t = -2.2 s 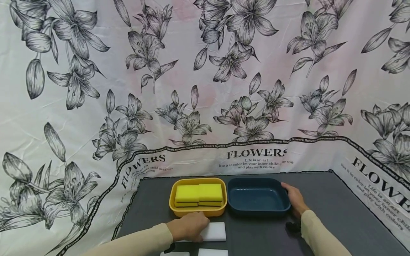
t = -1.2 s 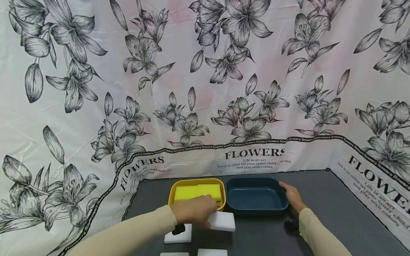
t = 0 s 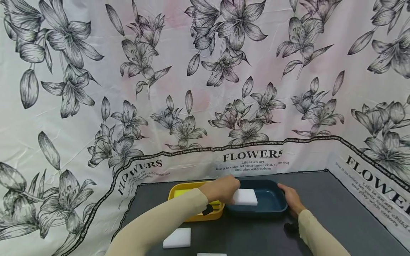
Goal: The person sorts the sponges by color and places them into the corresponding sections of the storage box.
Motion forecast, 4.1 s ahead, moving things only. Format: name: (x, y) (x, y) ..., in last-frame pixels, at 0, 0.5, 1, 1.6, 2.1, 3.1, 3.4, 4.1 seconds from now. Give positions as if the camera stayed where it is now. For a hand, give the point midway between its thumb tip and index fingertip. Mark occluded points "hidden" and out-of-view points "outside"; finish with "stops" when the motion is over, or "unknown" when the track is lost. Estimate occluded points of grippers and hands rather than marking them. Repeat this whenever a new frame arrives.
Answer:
white sponge: (244, 197) (253, 195) (262, 198) (266, 200) stops
left hand: (239, 197) (248, 195) (257, 199) (260, 201) (261, 204) (257, 194) (253, 198) (240, 207)

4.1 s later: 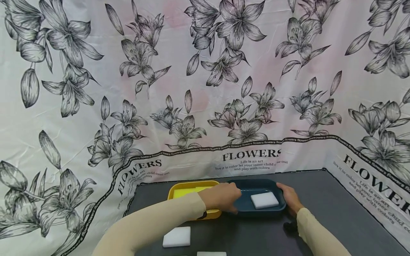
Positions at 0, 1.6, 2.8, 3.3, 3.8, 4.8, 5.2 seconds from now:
white sponge: (212, 254) (212, 254) hidden (228, 244) (236, 223) (244, 200) (250, 194)
left hand: (240, 206) (213, 254) unknown

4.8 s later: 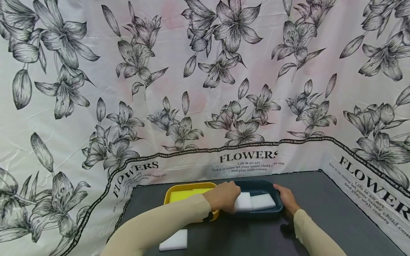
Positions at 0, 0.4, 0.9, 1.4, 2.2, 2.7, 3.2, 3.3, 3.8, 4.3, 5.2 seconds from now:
white sponge: (241, 202) (248, 197) (259, 194) (261, 195) (264, 200) stops
left hand: (239, 203) (245, 199) (256, 197) (260, 197) (261, 202) (259, 201) (256, 200) (255, 201) (246, 202) (230, 210) (205, 223)

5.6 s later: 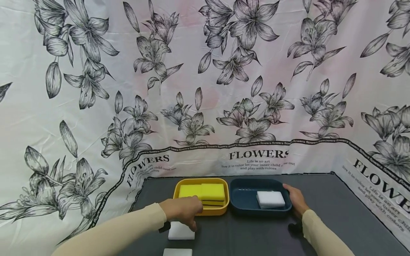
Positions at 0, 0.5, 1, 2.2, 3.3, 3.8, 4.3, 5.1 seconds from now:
white sponge: (181, 231) (181, 231) (182, 230) (187, 225) (219, 203) (232, 199) (237, 196) (248, 198)
left hand: (199, 223) (181, 226) (180, 230) (185, 227) (217, 203) (230, 199) (235, 196) (246, 197)

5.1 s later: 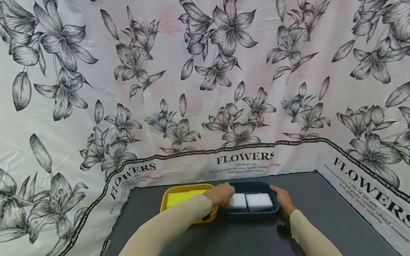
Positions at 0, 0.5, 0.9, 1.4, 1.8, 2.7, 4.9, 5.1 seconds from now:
left hand: (234, 201) (235, 205) (235, 205) (236, 205) (237, 204) (218, 207) outside outside

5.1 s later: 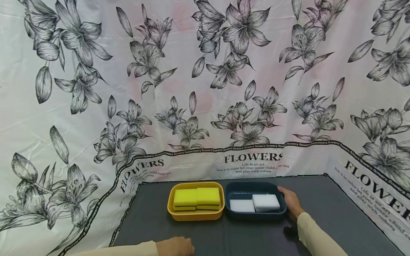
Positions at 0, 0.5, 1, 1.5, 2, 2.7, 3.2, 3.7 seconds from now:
white sponge: hidden hidden (192, 247) (213, 224) (234, 208) (248, 202) stops
left hand: outside outside (199, 243) (219, 222) (238, 208) (253, 203) (251, 205) (249, 203)

